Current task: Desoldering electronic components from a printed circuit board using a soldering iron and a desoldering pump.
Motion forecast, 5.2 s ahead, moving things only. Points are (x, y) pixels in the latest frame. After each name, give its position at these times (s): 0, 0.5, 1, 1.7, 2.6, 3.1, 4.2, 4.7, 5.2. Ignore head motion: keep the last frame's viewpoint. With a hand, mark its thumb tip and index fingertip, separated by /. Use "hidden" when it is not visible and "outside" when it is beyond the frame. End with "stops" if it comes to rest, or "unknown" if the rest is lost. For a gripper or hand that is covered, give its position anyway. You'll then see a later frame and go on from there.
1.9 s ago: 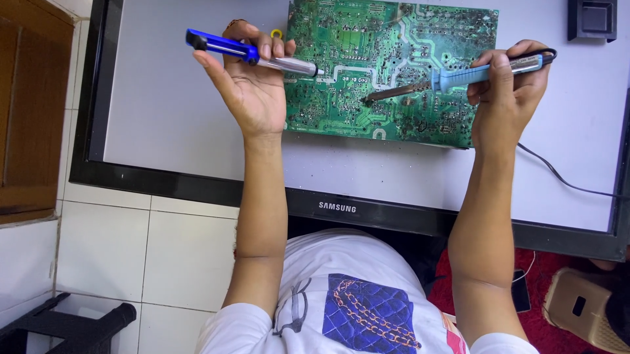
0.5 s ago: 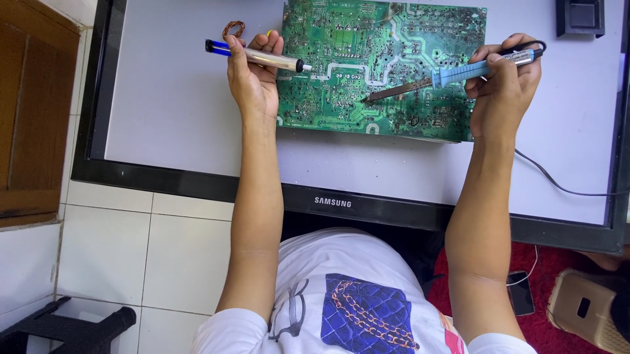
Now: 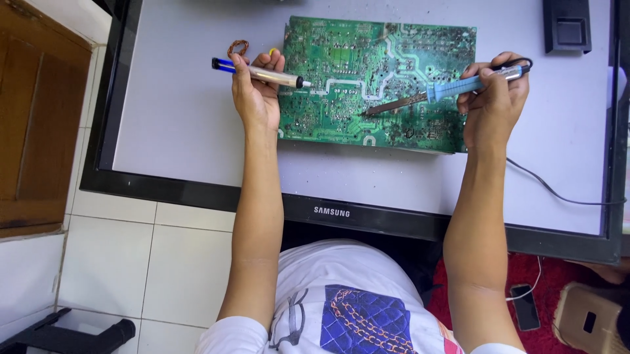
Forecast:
right hand: (485, 72)/(496, 66) (478, 70)/(498, 64) (476, 65)/(500, 61) (477, 62)/(501, 58) (479, 61)/(502, 59) (478, 59)/(503, 60) (485, 62)/(502, 67) (485, 62)/(502, 63) (474, 67)/(502, 61)

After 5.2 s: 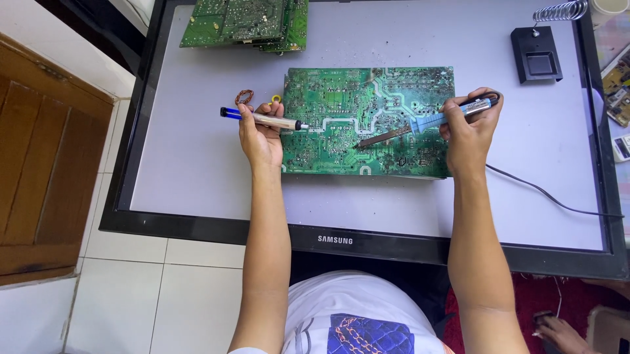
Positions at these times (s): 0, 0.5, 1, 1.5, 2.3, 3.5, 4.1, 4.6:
blue and silver desoldering pump: (265, 119) (265, 119) (263, 120) (264, 119) (266, 120) (266, 119) (264, 119) (232, 121)
light blue soldering iron: (427, 122) (427, 122) (426, 118) (427, 117) (418, 119) (403, 121) (412, 121) (419, 125)
left hand: (238, 107)/(252, 108) (238, 107)/(253, 108) (240, 108)/(254, 108) (240, 108)/(252, 107) (243, 108)/(254, 108) (240, 108)/(254, 107) (239, 107)/(252, 107) (186, 129)/(224, 117)
right hand: (450, 100)/(474, 93) (450, 107)/(472, 94) (456, 97)/(458, 99) (456, 96)/(459, 96) (434, 105)/(450, 100) (407, 110)/(423, 108) (418, 109)/(432, 104) (426, 118)/(443, 112)

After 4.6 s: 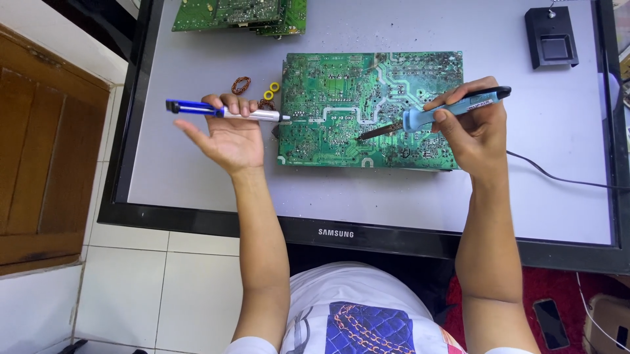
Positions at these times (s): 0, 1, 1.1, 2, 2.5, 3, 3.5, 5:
blue and silver desoldering pump: (227, 112) (300, 107) (305, 103) (286, 114) stops
light blue soldering iron: (426, 116) (425, 115) (425, 116) (434, 102) (430, 106) stops
left hand: (178, 121)/(218, 108) (294, 103)/(317, 114) (305, 102)/(326, 109) (287, 108)/(299, 112) stops
right hand: (434, 108)/(452, 102) (434, 105)/(456, 100) (433, 105)/(455, 100) (458, 83)/(468, 82) (449, 91)/(463, 84) (448, 94)/(463, 84) (448, 97)/(464, 83) (455, 83)/(471, 90)

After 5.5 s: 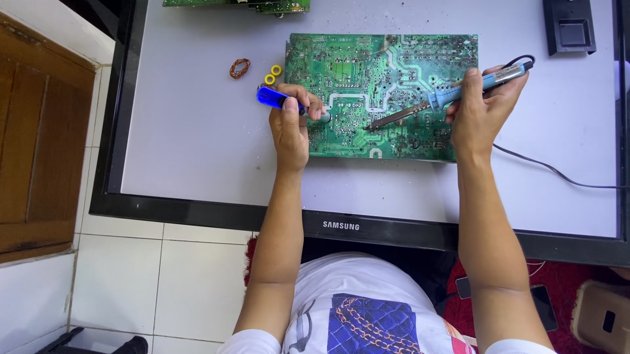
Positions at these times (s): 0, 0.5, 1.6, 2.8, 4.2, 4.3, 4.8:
blue and silver desoldering pump: (292, 105) (290, 104) (288, 105) (288, 104) (268, 104) stops
left hand: (293, 99)/(307, 105) (291, 98)/(305, 105) (288, 99)/(302, 103) (286, 98)/(300, 105) (238, 93)/(253, 97) stops
right hand: (476, 68)/(490, 76) (483, 65)/(494, 67) (468, 77)/(485, 70) (458, 93)/(469, 84) (463, 88)/(480, 72) (464, 89)/(481, 72) (466, 92)/(485, 67)

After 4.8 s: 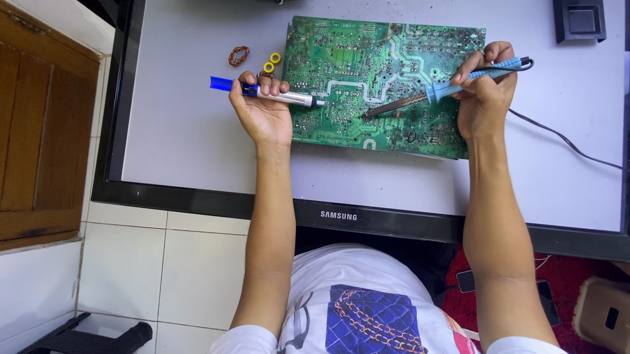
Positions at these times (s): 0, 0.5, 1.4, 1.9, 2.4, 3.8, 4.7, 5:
light blue soldering iron: (445, 89) (442, 84) (437, 79) (437, 76) (444, 81) stops
right hand: (466, 85)/(488, 60) (464, 68)/(485, 55) (455, 61)/(480, 52) (458, 59)/(470, 47) (464, 54)/(474, 59) (459, 57)/(477, 60) (453, 60)/(475, 61) (454, 59)/(471, 63)

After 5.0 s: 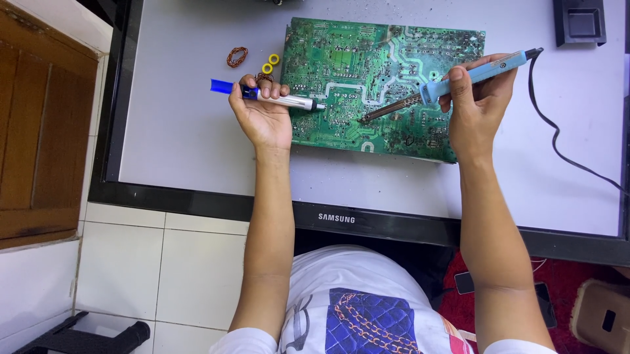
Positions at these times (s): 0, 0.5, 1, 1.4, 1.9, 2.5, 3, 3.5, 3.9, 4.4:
blue and silver desoldering pump: (267, 96) (282, 88) (318, 93) (334, 98) (279, 85) (272, 97) stops
light blue soldering iron: (442, 88) (444, 87) (454, 83) (462, 81) (441, 88) (444, 89) (440, 89) (443, 88) stops
left hand: (237, 85)/(253, 90) (263, 74)/(282, 81) (312, 83)/(327, 91) (348, 99)/(355, 95) (281, 83)/(295, 76) (238, 96)/(282, 101) (230, 105)/(283, 108) (235, 95)/(283, 109) (233, 101)/(285, 108) (230, 100)/(280, 102)
right hand: (457, 64)/(474, 69) (457, 67)/(474, 68) (480, 60)/(489, 65) (489, 59)/(499, 64) (462, 64)/(479, 67) (460, 73)/(480, 64) (459, 67)/(480, 66) (461, 72)/(478, 66) (461, 71)/(479, 65) (465, 68)/(483, 65)

